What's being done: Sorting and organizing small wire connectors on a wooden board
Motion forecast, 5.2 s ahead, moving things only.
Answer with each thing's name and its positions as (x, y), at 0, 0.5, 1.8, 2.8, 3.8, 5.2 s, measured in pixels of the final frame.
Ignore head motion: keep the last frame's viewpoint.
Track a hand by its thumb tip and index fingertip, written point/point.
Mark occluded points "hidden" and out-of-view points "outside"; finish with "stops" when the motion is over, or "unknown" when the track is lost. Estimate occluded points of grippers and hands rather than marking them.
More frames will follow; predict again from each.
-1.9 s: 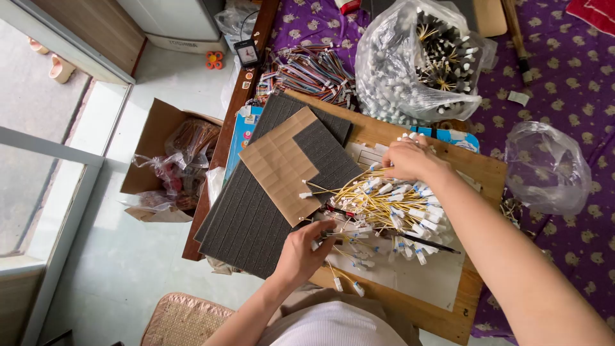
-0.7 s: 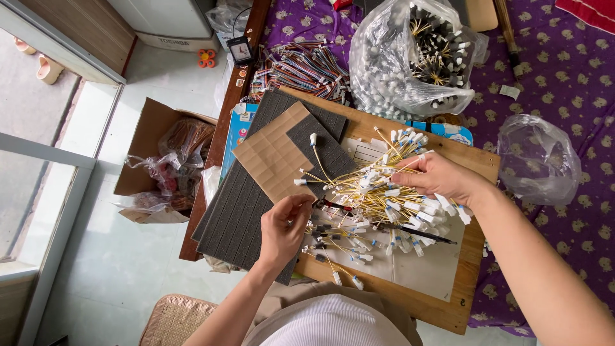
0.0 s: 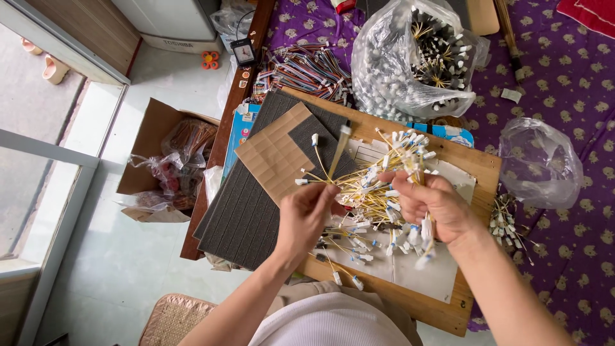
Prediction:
bunch of yellow wires with white connectors: (423, 207) (400, 208) (375, 205) (368, 202) (372, 197) (368, 202)
small gray foam pad: hidden hidden (307, 177) (330, 212) (337, 207) (334, 208)
left hand: (336, 185)/(342, 195) (311, 171)/(312, 167) (311, 186)/(308, 178) (330, 221)/(315, 183) (324, 204)/(333, 219) (338, 221)/(331, 174)
right hand: (395, 183)/(382, 179) (372, 197)/(365, 195) (349, 206)/(345, 198) (345, 208)/(339, 199) (348, 207)/(350, 201) (343, 213)/(347, 212)

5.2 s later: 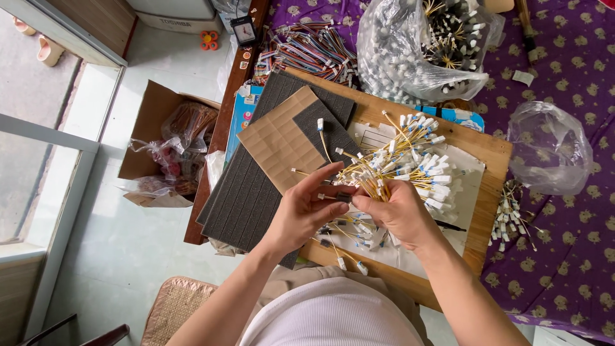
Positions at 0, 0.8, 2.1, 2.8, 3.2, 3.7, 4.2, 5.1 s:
bunch of yellow wires with white connectors: (378, 190) (376, 195) (370, 190) (374, 191) (377, 189) (387, 190) (386, 194) (396, 197)
small gray foam pad: hidden hidden (301, 147) (342, 197) (343, 198) (349, 200) (345, 194) (332, 228)
yellow wire with white connector: hidden hidden hidden hidden (329, 189) (340, 198) (336, 195) (328, 230)
left hand: (348, 210)/(341, 161) (344, 187)/(344, 188) (303, 147)/(300, 140) (342, 198)/(318, 164) (327, 192)/(308, 170) (348, 206)/(352, 194) (315, 176)/(332, 163) (326, 212)/(324, 210)
right hand: (352, 201)/(356, 201) (352, 199)/(350, 212) (353, 193)/(349, 193) (357, 199)/(352, 194) (352, 198)/(354, 196) (360, 201)/(360, 196) (355, 206)/(357, 203) (381, 185)/(373, 188)

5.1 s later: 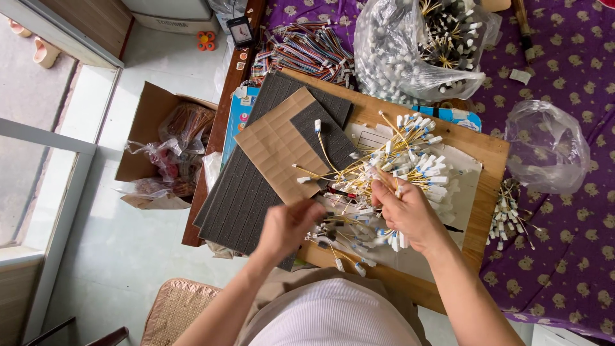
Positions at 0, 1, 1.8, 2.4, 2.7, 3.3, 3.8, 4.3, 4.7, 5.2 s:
bunch of yellow wires with white connectors: (392, 197) (386, 192) (371, 194) (376, 193) (376, 190) (372, 191) (382, 187) (383, 192) (379, 200) (379, 194)
small gray foam pad: hidden (319, 169) (322, 201) (327, 199) (328, 199) (337, 201) (346, 198) (342, 197) (342, 202) (340, 201)
left hand: (322, 212)/(320, 211) (324, 152)/(325, 173) (330, 205)/(315, 173) (338, 197)/(319, 171) (340, 195)/(319, 176) (328, 198)/(326, 203) (340, 196)/(344, 191) (315, 174)/(331, 167) (335, 194)/(335, 178) (343, 191)/(341, 165)
right hand: (377, 185)/(369, 188) (359, 193)/(355, 190) (347, 193)/(346, 192) (356, 176)/(344, 188) (355, 176)/(345, 189) (347, 197)/(348, 192) (354, 197)/(356, 195) (353, 203)/(357, 197) (354, 209)/(355, 203) (351, 204)/(352, 204)

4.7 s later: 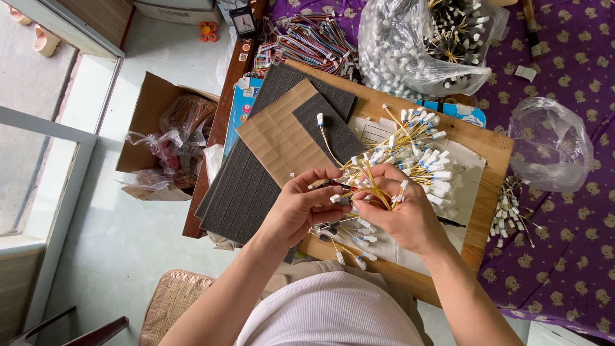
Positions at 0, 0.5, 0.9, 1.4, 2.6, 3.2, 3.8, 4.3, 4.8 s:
bunch of yellow wires with white connectors: (383, 195) (383, 189) (384, 187) (405, 195) (377, 187) (365, 188) (370, 191) (371, 187) (367, 184)
small gray foam pad: hidden hidden hidden hidden hidden hidden (300, 111) (283, 107) (330, 194)
left hand: (339, 189)/(339, 173) (347, 186)/(345, 159) (355, 215)/(353, 161) (333, 208)/(343, 203) (327, 175)/(325, 184) (294, 119)/(289, 108) (307, 119)/(290, 113) (307, 108)/(284, 109) (334, 205)/(318, 163)
right hand: (358, 204)/(359, 198) (355, 199)/(356, 198) (351, 195)/(355, 193) (392, 162)/(377, 170) (347, 186)/(349, 191) (345, 185)/(353, 189) (353, 186)/(357, 207) (357, 177)/(361, 205) (357, 183)/(362, 212)

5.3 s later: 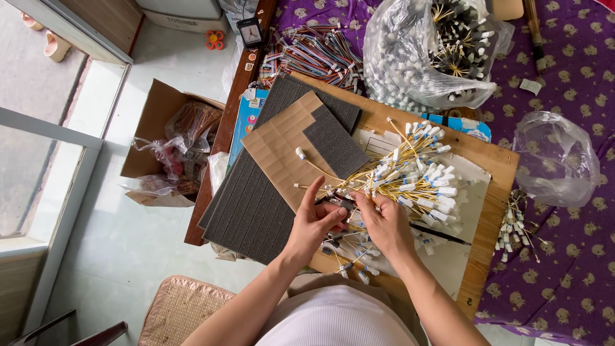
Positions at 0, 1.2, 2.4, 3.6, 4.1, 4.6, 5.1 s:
bunch of yellow wires with white connectors: (373, 197) (389, 197) (388, 199) (371, 195) (377, 198) (378, 199) (372, 197)
small gray foam pad: hidden hidden hidden hidden (311, 132) (294, 122) (344, 206)
yellow wire with white connector: hidden (340, 199) (335, 213) hidden hidden hidden hidden
left hand: (344, 212)/(322, 180) (356, 210)/(354, 192) (355, 216)/(353, 202) (307, 139)/(301, 128) (312, 142)/(299, 130) (319, 126)/(294, 125) (341, 212)/(328, 188)
right hand: (360, 193)/(364, 223) (365, 197)/(366, 201) (363, 200)/(366, 201) (357, 211)/(373, 214) (359, 205)/(362, 201) (357, 207)/(367, 209) (360, 213)/(368, 208)

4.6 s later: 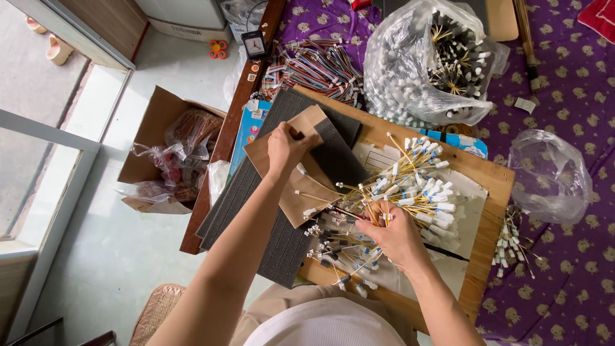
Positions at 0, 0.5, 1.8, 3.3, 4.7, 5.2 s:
bunch of yellow wires with white connectors: (379, 214) (373, 213) (375, 216) (383, 222) (382, 226) (381, 227)
small gray foam pad: (296, 135) (344, 221) (345, 221) (346, 225) (344, 231) hidden
yellow wire with white connector: hidden hidden (346, 226) (336, 223) (335, 232) (331, 228)
left hand: (321, 140)/(296, 138) (342, 227)/(329, 202) (350, 237)/(355, 233) (352, 234)/(349, 201) (351, 244)/(351, 192) (343, 232)/(347, 197)
right hand: (357, 222)/(368, 224) (360, 228)/(369, 223) (359, 223)/(361, 222) (355, 233)/(358, 227) (354, 235)/(356, 230) (353, 225)/(352, 229)

